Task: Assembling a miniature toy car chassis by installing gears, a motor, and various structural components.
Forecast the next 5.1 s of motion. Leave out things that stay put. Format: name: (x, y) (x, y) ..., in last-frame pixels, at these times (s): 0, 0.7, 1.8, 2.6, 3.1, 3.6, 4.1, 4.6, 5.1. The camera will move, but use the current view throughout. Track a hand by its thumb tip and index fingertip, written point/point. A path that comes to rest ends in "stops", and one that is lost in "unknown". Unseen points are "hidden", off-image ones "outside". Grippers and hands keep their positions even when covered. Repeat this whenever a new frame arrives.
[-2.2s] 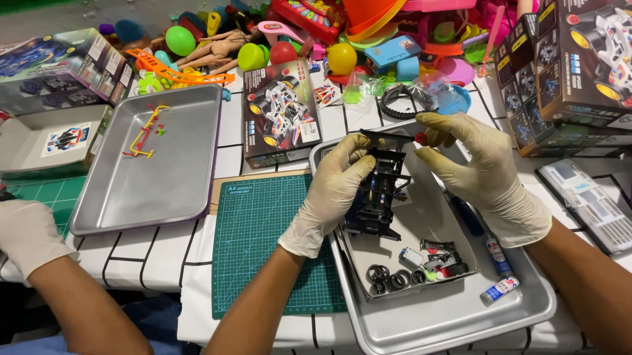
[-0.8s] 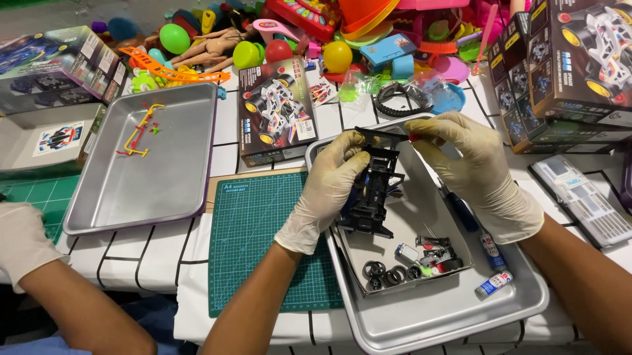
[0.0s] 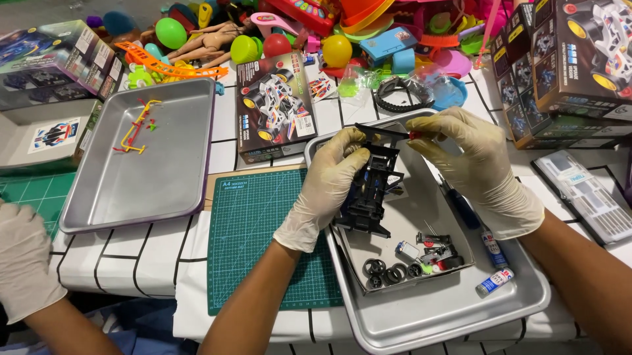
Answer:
black toy car chassis: (370, 183) (367, 181) (374, 195) (380, 196) (385, 174) stops
left hand: (370, 151)/(370, 138) (368, 153)/(369, 135) (387, 156)/(383, 137) (398, 169)/(381, 134) (412, 185)/(397, 162) (404, 183)/(388, 157) (400, 184)/(384, 152) stops
right hand: (408, 136)/(414, 123) (404, 150)/(409, 110) (399, 151)/(403, 126) (381, 149)/(381, 147) (389, 124)/(392, 127) (389, 128)/(397, 132) (387, 128)/(395, 132) (384, 126)/(388, 128) (388, 126)/(390, 126)

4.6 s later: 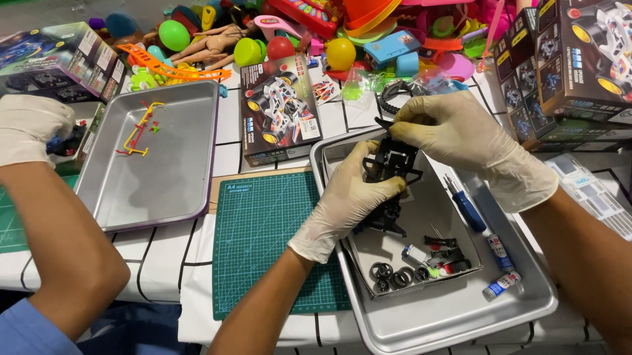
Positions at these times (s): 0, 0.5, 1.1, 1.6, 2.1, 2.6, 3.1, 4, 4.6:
black toy car chassis: (390, 177) (392, 180) (391, 180) (386, 174) (367, 157) (347, 145) (349, 146) (365, 162) (377, 175)
red guide roller: hidden hidden hidden (426, 125) (378, 97) (360, 87) (365, 88) (395, 111) hidden
red guide roller: hidden hidden hidden hidden hidden hidden hidden (397, 132) (356, 116)
left hand: (412, 184)/(396, 156) (409, 186)/(392, 154) (403, 188)/(387, 154) (400, 171)/(387, 146) (370, 153)/(361, 130) (358, 142)/(337, 116) (361, 144)/(337, 114) (367, 151)/(347, 113) (381, 161)/(358, 109)
right hand: (391, 129)/(395, 131) (395, 128)/(397, 128) (391, 132)/(397, 132) (409, 97)/(400, 90) (431, 122)/(424, 110) (429, 249)/(421, 233) (432, 228)/(426, 234) (404, 136)/(398, 119) (366, 119)/(361, 104)

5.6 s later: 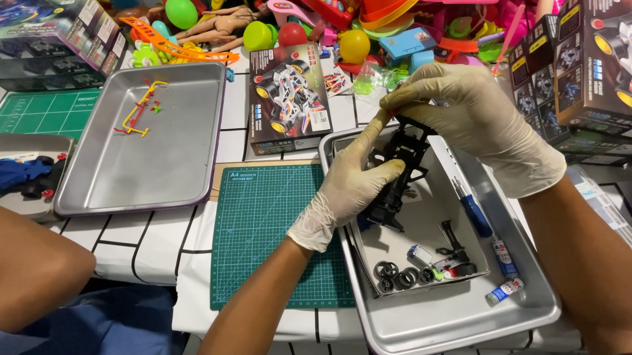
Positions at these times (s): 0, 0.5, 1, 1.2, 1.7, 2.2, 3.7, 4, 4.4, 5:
left hand: (401, 164)/(380, 118) (400, 163)/(384, 116) (394, 161)/(386, 105) (394, 161)/(382, 116) (395, 158)/(389, 105) (397, 159)/(385, 109) (397, 154)/(390, 109) stops

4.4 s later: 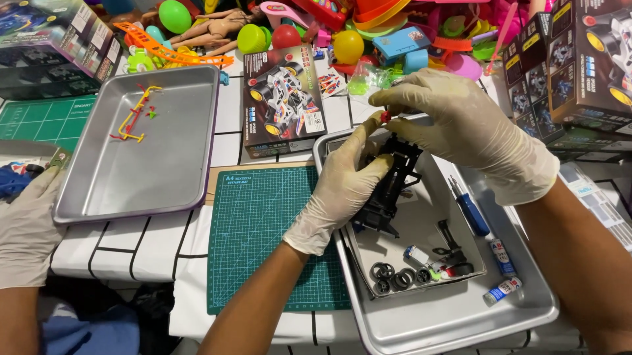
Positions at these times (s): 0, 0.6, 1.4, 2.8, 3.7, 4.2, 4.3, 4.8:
black toy car chassis: (390, 181) (391, 182) (391, 182) (371, 156) (369, 156) (368, 155) (368, 153) (373, 144)
red guide roller: hidden hidden hidden (406, 103) (405, 102) (398, 98) (395, 95) (379, 84)
red guide roller: (385, 116) (386, 118) (385, 119) (343, 101) (341, 100) (337, 103) (336, 103) (330, 105)
left hand: (389, 157)/(386, 109) (390, 157)/(387, 111) (389, 159)/(385, 111) (362, 134)/(347, 105) (359, 137)/(350, 107) (349, 134)/(340, 105) (351, 133)/(338, 104) (358, 132)/(346, 111)
right hand: (388, 122)/(376, 99) (389, 124)/(377, 100) (388, 124)/(383, 111) (414, 109)/(406, 90) (409, 105)/(398, 74) (419, 97)/(416, 62) (418, 99)/(416, 76) (429, 139)/(426, 118)

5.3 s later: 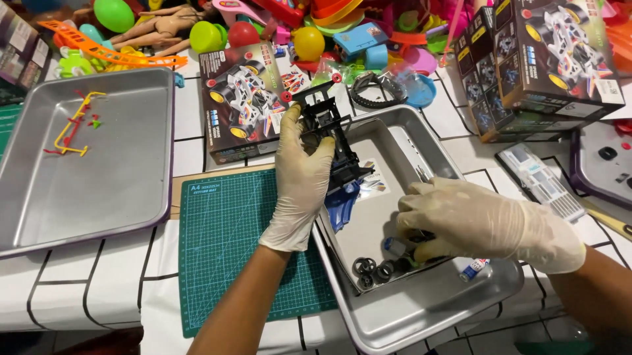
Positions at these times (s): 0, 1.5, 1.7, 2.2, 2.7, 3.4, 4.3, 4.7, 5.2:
black toy car chassis: (329, 138) (326, 138) (327, 137) (328, 137) (328, 137) (328, 138) (329, 138) (333, 143) (345, 155)
red guide roller: (337, 78) (339, 79) (340, 80) (341, 81) (342, 81) (343, 82) (344, 82) (349, 86) (368, 99)
red guide roller: (286, 97) (287, 98) (288, 98) (289, 98) (288, 98) (290, 99) (290, 99) (295, 101) (315, 103)
small silver motor: (394, 247) (379, 214) stops
black rubber tire: hidden (368, 222) (359, 210) stops
black toy wheel: (403, 265) (391, 227) stops
flat black plastic cover: hidden hidden hidden hidden (399, 246) (378, 241) stops
tiny metal part: hidden hidden hidden hidden hidden hidden hidden (408, 207) (396, 159)
left hand: (329, 138)/(300, 106) (327, 140)/(301, 106) (328, 141)/(301, 106) (329, 141)/(303, 105) (329, 141)/(303, 105) (325, 142)/(304, 106) (328, 142)/(305, 106) (330, 141)/(307, 108) (344, 147)/(325, 113)
right hand: (416, 256)/(400, 232) (401, 229)/(402, 235) (399, 254)/(409, 243) (409, 224)/(401, 210) (424, 220)/(401, 235) (427, 217)/(435, 232) (418, 230)/(424, 234) (412, 214)/(413, 208) (404, 176)/(394, 159)

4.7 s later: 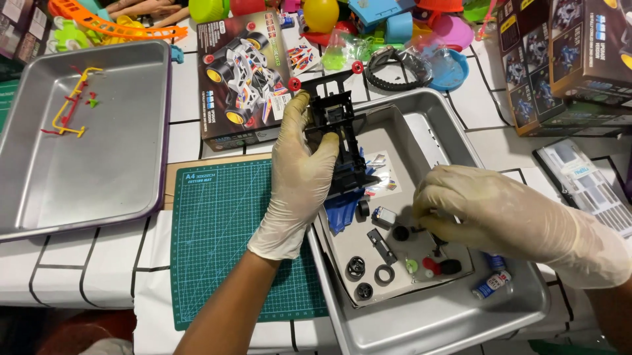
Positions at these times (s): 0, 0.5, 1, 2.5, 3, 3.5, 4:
black toy car chassis: (337, 134) (350, 149) (354, 151) (348, 159) (350, 160) (350, 160) (354, 157)
red guide roller: (357, 67) (380, 85) hidden (377, 89) (381, 91) (384, 91) hidden
red guide roller: (294, 85) (317, 87) (323, 89) (315, 89) (319, 90) (322, 90) (328, 90)
tiny metal part: (417, 215) (408, 158) (357, 111) (353, 135) (355, 138) (359, 132) (360, 130)
left hand: (332, 133)/(308, 93) (347, 142)/(329, 99) (349, 145)/(331, 101) (350, 133)/(327, 101) (359, 136)/(330, 101) (362, 134)/(332, 101) (351, 152)/(337, 100)
right hand: (421, 223)/(423, 217) (416, 178)/(406, 158) (375, 106)/(358, 108) (356, 133)/(351, 128) (354, 127)/(357, 125) (362, 123)/(363, 119) (371, 119)/(371, 124)

